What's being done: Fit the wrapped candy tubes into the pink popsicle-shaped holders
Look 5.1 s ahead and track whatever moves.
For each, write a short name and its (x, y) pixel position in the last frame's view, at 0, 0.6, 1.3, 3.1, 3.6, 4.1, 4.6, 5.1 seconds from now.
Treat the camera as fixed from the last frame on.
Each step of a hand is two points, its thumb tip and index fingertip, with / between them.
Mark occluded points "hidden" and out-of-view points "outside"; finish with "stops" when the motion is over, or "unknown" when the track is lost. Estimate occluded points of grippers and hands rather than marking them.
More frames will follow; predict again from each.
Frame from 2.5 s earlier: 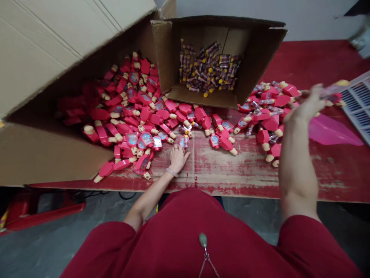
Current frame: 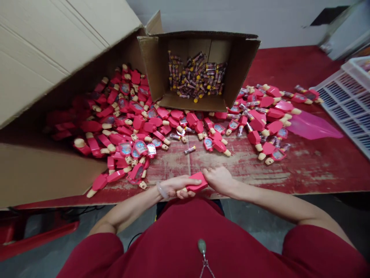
pink popsicle holder: (197, 182) (199, 179) (193, 194) (194, 180) (195, 185) (246, 122) hidden hidden
wrapped candy tube: hidden (208, 178) hidden (205, 180) (203, 186) (241, 137) hidden hidden
wrapped candy tube: (190, 150) (190, 150) (190, 150) (190, 150) (190, 150) (190, 150) (190, 150) (235, 147)
left hand: (203, 182)/(195, 190) (202, 187)/(197, 180) (198, 187)/(192, 200) (195, 189)/(194, 181) (189, 185)/(195, 180) (193, 169)/(194, 158) (190, 155)/(188, 149) (215, 155)/(212, 147)
right hand: (206, 175)/(205, 176) (205, 183)/(207, 182) (201, 186)/(200, 185) (204, 184)/(207, 182) (199, 197)/(207, 193) (235, 133)/(235, 138) (200, 149)/(201, 146) (230, 146)/(235, 147)

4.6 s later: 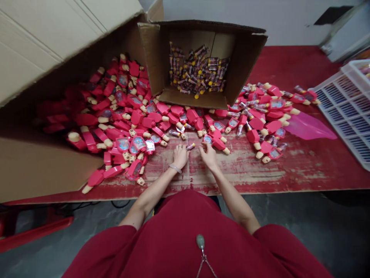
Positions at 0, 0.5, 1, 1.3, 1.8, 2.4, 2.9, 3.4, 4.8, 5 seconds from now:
wrapped candy tube: (190, 147) (235, 145) (203, 162) (206, 158) (201, 170) (207, 177) (210, 172) (207, 172) hidden hidden
pink popsicle holder: (219, 144) (219, 144) (198, 157) (190, 161) (186, 171) (190, 174) (195, 169) (192, 171) hidden hidden
left hand: (189, 152)/(188, 146) (215, 153)/(211, 145) (198, 158)/(195, 157) (190, 168)/(187, 153) (185, 173)/(187, 164) (186, 179)/(192, 169) (186, 171)/(194, 167) (193, 175)/(193, 178) (175, 137)/(177, 132) (181, 142)/(180, 140)
right hand: (199, 146)/(200, 143) (230, 144)/(234, 145) (199, 165)/(201, 161) (200, 161)/(201, 156) (196, 172)/(192, 167) (198, 171)/(203, 182) (200, 166)/(205, 176) (203, 176)/(200, 169) (225, 131)/(225, 130) (197, 147)/(197, 147)

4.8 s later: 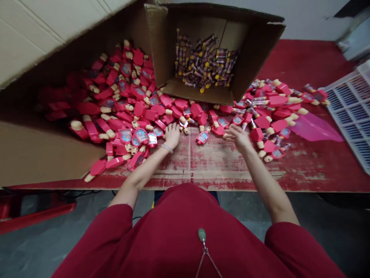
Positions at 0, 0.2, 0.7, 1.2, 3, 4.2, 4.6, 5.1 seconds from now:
pink popsicle holder: (202, 138) (202, 138) (205, 131) (192, 143) (195, 147) hidden hidden hidden
wrapped candy tube: hidden hidden (221, 147) (199, 153) (200, 161) hidden hidden hidden
pink popsicle holder: hidden hidden hidden hidden hidden (189, 153) (186, 160) (183, 173)
wrapped candy tube: hidden hidden hidden hidden hidden (198, 139) (198, 156) (198, 172)
left hand: (177, 131)/(179, 126) (183, 136)/(182, 135) (208, 141)/(207, 129) (191, 132)/(188, 136) (194, 134)/(194, 138) (189, 152)/(185, 150) (190, 159)/(188, 155) (191, 170)/(185, 176)
right hand: (228, 127)/(229, 127) (199, 142)/(199, 142) (214, 145)/(216, 145) (192, 152)/(192, 151) (199, 152)/(192, 161) (197, 144)/(194, 142) (195, 159)/(193, 155) (194, 173)/(192, 169)

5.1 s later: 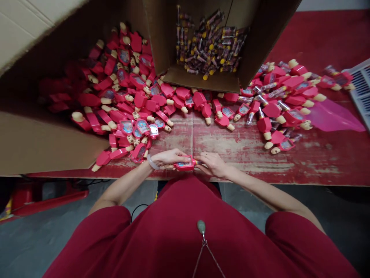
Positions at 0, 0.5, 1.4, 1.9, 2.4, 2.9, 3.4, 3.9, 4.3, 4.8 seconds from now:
pink popsicle holder: (184, 164) (194, 163) (194, 159) (285, 85) hidden hidden hidden hidden hidden hidden
pink popsicle holder: hidden hidden hidden hidden (204, 130) (195, 132) (186, 134) stops
bunch of wrapped candy tubes: hidden hidden hidden hidden hidden hidden (203, 64) (204, 69) (203, 82) (194, 100)
left hand: (193, 161)/(187, 167) (197, 169)/(193, 166) (191, 160)/(193, 157) (203, 143)/(207, 132) (221, 117)/(222, 113) (194, 122)/(196, 115) (195, 55)/(187, 50) (203, 64)/(201, 63) (202, 76)/(201, 76) (192, 106)/(191, 101)
right hand: (196, 165)/(194, 161) (198, 168)/(199, 171) (201, 157)/(202, 166) (257, 107)/(252, 107) (209, 131)/(206, 126) (221, 73)/(225, 66) (217, 53)/(227, 52) (207, 61)/(208, 59) (206, 74)/(206, 71) (197, 104)/(198, 99)

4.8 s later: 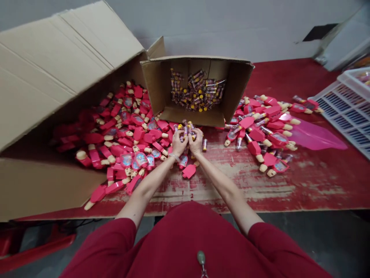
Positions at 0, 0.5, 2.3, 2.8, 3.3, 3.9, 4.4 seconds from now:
pink popsicle holder: (189, 171) (189, 171) (180, 159) (181, 160) (182, 167) (183, 172) (184, 172)
bunch of wrapped candy tubes: (187, 131) (190, 144) stops
wrapped candy tube: hidden hidden (191, 172) (190, 174) (191, 178) stops
left hand: (186, 136)/(185, 132) (183, 148)/(183, 140) (164, 147)/(173, 151) (167, 147)/(174, 151) (175, 150)/(177, 156) (179, 154)/(175, 161) (180, 154)/(177, 160)
right hand: (190, 134)/(191, 130) (214, 145)/(217, 139) (189, 174)/(189, 165) (186, 175)/(187, 168) (184, 180)/(186, 177) (191, 180)/(191, 180) (193, 181)/(194, 177)

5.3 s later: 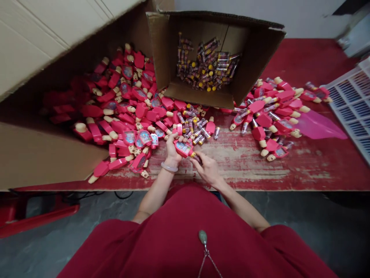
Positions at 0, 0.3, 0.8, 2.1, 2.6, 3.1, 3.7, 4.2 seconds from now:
pink popsicle holder: (183, 149) (185, 150) (192, 166) (199, 178) (267, 110) hidden hidden hidden
wrapped candy tube: (197, 158) (198, 163) (207, 169) (209, 182) (258, 123) hidden hidden hidden
pink popsicle holder: hidden hidden (176, 135) (176, 135) (176, 135) (174, 136) (198, 165) (194, 172)
wrapped candy tube: (217, 133) (217, 133) (217, 133) (217, 133) (217, 133) (222, 132) (211, 161) (208, 173)
left hand: (178, 130)/(176, 140) (181, 131)/(179, 141) (195, 172)/(189, 167) (198, 184)/(195, 177) (180, 138)/(172, 127) (175, 136)/(171, 135) (202, 167)/(197, 165) (199, 176)/(195, 176)
right hand: (192, 159)/(192, 155) (196, 154)/(189, 164) (200, 175)/(201, 171) (204, 194)/(207, 189) (265, 109)/(259, 120) (217, 132)/(218, 135) (205, 166)/(203, 161) (202, 176)/(199, 173)

